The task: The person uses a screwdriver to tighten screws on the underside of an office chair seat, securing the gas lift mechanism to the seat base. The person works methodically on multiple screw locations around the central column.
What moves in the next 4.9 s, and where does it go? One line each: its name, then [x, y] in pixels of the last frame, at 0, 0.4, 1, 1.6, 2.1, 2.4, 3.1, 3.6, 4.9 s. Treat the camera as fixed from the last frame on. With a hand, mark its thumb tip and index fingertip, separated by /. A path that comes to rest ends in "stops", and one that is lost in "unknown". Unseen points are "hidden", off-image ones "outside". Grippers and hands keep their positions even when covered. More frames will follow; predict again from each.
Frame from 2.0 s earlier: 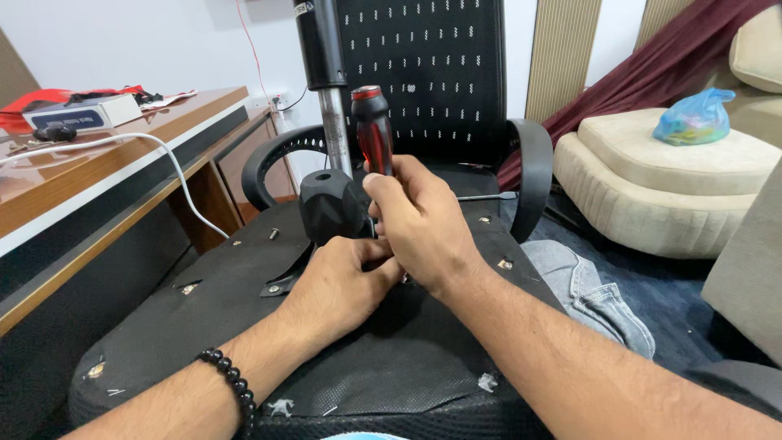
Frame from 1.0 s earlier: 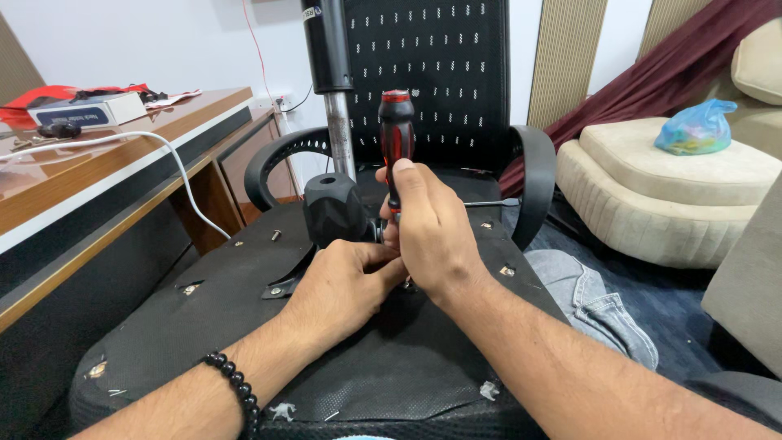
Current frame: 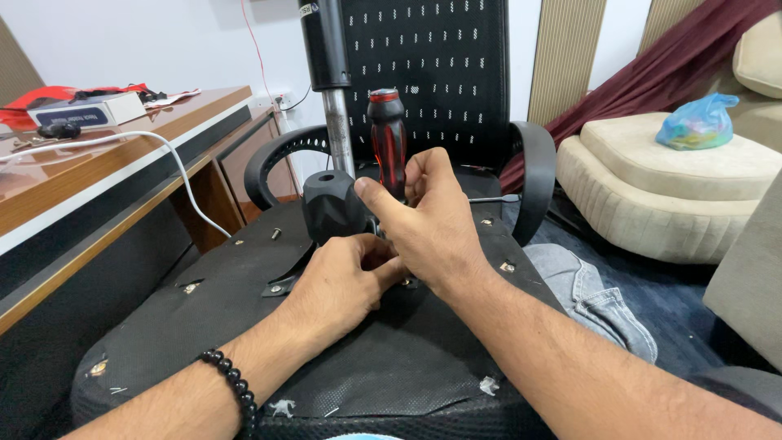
red and black screwdriver: [391, 159] [371, 159] [391, 156] [394, 158] [400, 160] [386, 157] [411, 144] [326, 140] [249, 172]
left hand: [414, 261]/[393, 271] [406, 262]/[398, 270] [406, 258]/[400, 274] [417, 264]/[402, 269] [407, 263]/[411, 259] [403, 263]/[405, 255] [283, 266]/[289, 252] [312, 273]/[309, 282] [264, 270]/[275, 284]
right hand: [367, 188]/[402, 186] [371, 184]/[368, 204] [373, 176]/[379, 191] [367, 189]/[412, 198] [371, 187]/[384, 188] [372, 185]/[376, 198] [386, 138]/[387, 182] [291, 141]/[311, 192] [221, 189]/[255, 205]

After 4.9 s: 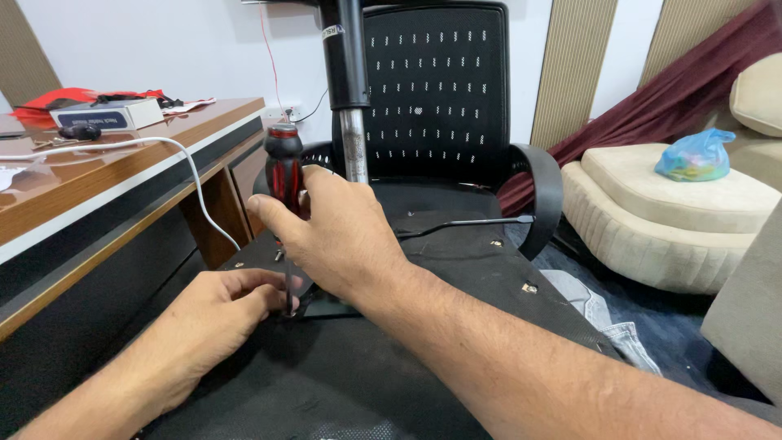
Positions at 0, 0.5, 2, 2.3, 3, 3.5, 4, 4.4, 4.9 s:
red and black screwdriver: [286, 187] [275, 190] [288, 186] [268, 193] [261, 194] [272, 194] [256, 198] [258, 191] [265, 189]
left hand: [288, 284]/[297, 298] [288, 292]/[287, 294] [296, 291]/[298, 294] [283, 295]/[281, 299] [285, 297]/[281, 310] [283, 302]/[281, 307] [280, 300]/[278, 298] [290, 292]/[284, 298] [300, 288]/[284, 296]
right hand: [260, 203]/[288, 220] [255, 217]/[279, 202] [280, 214]/[303, 163] [264, 224]/[284, 201] [254, 237]/[290, 227] [263, 228]/[286, 207] [248, 248]/[288, 229] [264, 230]/[273, 215] [264, 232]/[292, 218]

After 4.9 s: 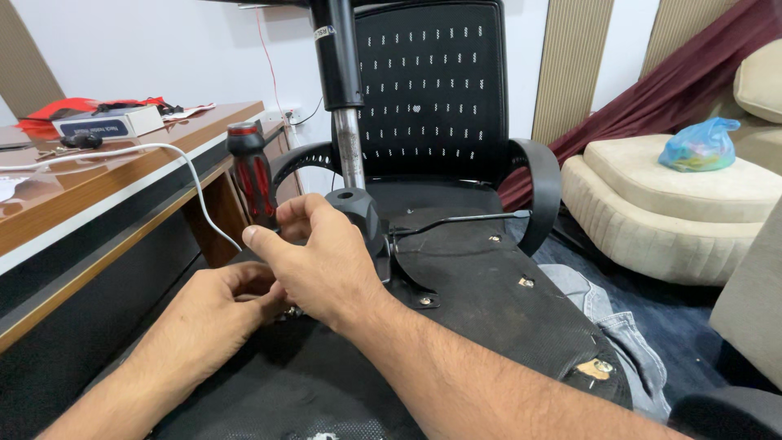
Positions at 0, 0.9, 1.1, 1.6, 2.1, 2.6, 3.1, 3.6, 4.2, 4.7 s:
red and black screwdriver: [258, 192] [267, 189] [265, 192] [260, 189] [266, 186] stops
left hand: [296, 289]/[282, 298] [291, 289]/[285, 296] [289, 290]/[284, 301] [286, 302]/[281, 300] [275, 293]/[280, 303] [280, 300]/[284, 305] [290, 296]/[290, 305] [294, 292]/[292, 295] [288, 298]/[290, 301] [294, 289]/[293, 295]
right hand: [257, 235]/[286, 221] [252, 215]/[276, 206] [261, 227]/[288, 220] [251, 224]/[293, 212] [250, 227]/[285, 212] [272, 221]/[273, 215] [276, 225]/[282, 221] [267, 228]/[294, 221] [260, 227]/[290, 215] [274, 221]/[279, 217]

